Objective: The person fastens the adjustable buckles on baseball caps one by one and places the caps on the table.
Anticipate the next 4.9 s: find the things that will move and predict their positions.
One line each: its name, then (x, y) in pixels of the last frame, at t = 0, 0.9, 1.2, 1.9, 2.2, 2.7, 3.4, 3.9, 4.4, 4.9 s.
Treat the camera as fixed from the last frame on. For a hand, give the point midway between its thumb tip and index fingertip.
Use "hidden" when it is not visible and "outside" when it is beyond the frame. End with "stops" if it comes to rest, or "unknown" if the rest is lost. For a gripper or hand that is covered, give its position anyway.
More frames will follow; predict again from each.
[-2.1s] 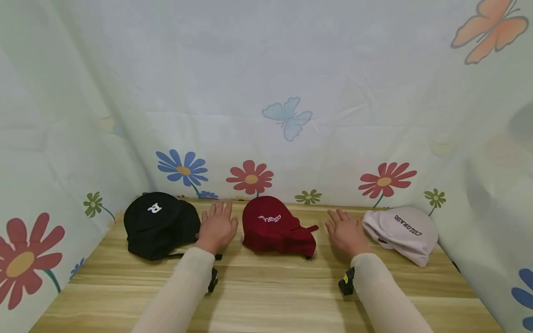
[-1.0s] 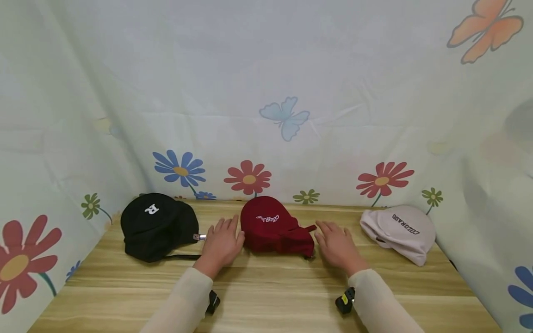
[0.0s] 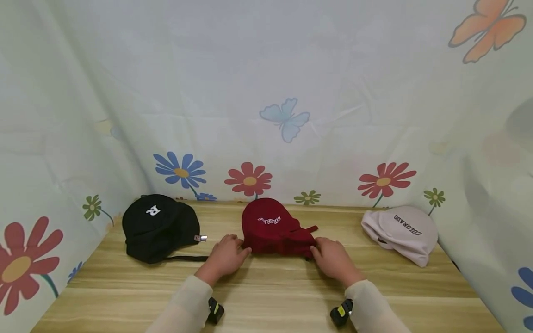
red baseball cap: (274, 229) (275, 227) (273, 227) (270, 225) (269, 220) (267, 218) (266, 213) (266, 212) (266, 210) (262, 215)
left hand: (243, 244) (243, 230) (242, 228) (242, 233) (243, 232) (245, 230) (247, 229) (242, 229) (238, 225) (236, 231)
right hand: (306, 246) (300, 236) (297, 233) (292, 226) (292, 221) (284, 231) (276, 227) (280, 232) stops

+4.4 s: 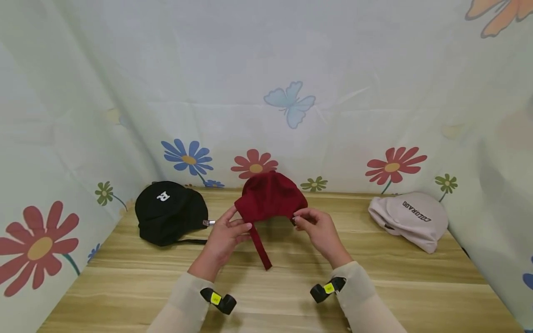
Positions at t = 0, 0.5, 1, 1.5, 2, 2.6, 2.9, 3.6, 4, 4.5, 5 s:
right hand: (289, 216) (287, 219) (287, 222) (285, 220) (287, 218) (288, 217) (288, 217) (288, 225) (291, 221) (285, 220) (278, 218)

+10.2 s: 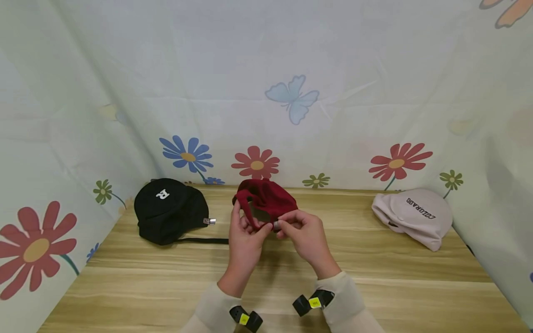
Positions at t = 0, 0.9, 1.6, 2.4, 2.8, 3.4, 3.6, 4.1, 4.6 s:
right hand: (273, 220) (272, 223) (277, 227) (278, 228) (278, 227) (280, 228) (281, 228) (279, 224) (283, 226)

